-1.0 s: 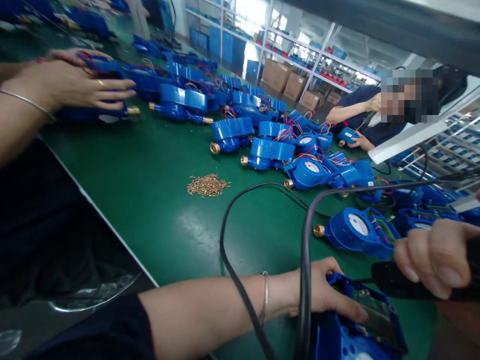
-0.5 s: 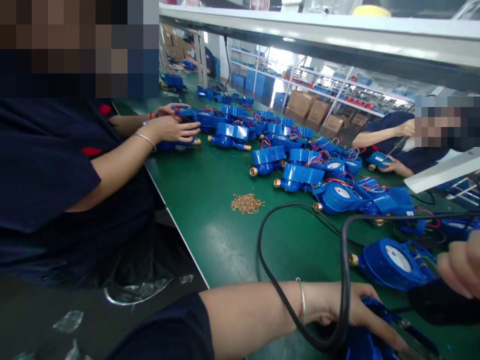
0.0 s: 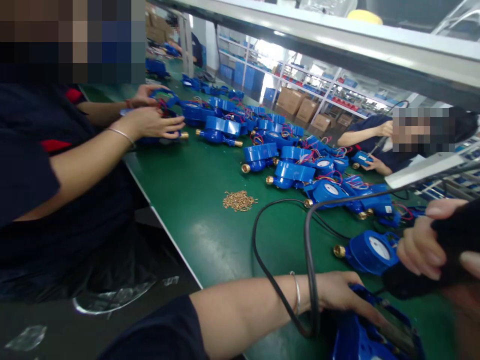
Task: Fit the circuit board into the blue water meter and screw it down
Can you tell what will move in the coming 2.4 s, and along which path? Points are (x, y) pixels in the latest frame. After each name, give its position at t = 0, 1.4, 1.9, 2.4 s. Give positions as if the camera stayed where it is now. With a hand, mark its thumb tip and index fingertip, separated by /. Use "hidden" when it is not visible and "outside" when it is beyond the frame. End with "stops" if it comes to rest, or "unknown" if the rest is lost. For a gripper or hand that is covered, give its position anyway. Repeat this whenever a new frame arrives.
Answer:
black corded electric screwdriver: (439, 255) (275, 160) (271, 161) (342, 143)
right hand: (460, 250)/(427, 210) (261, 154)/(270, 151) (255, 155)/(263, 153) (330, 132)/(334, 127)

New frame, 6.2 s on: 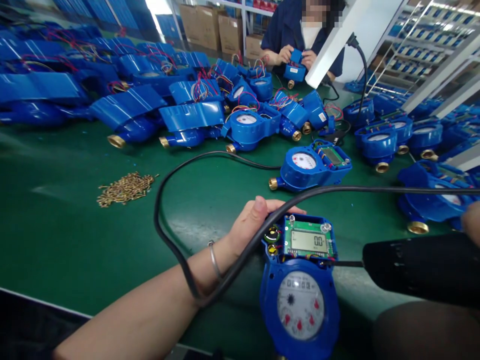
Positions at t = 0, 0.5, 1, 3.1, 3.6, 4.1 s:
black corded electric screwdriver: hidden hidden hidden hidden (440, 160) (411, 104)
left hand: (262, 191)/(303, 217) (253, 194)/(303, 218) (255, 192)/(302, 216) (261, 192)/(299, 216) (262, 195)/(298, 217) (285, 205)/(303, 215)

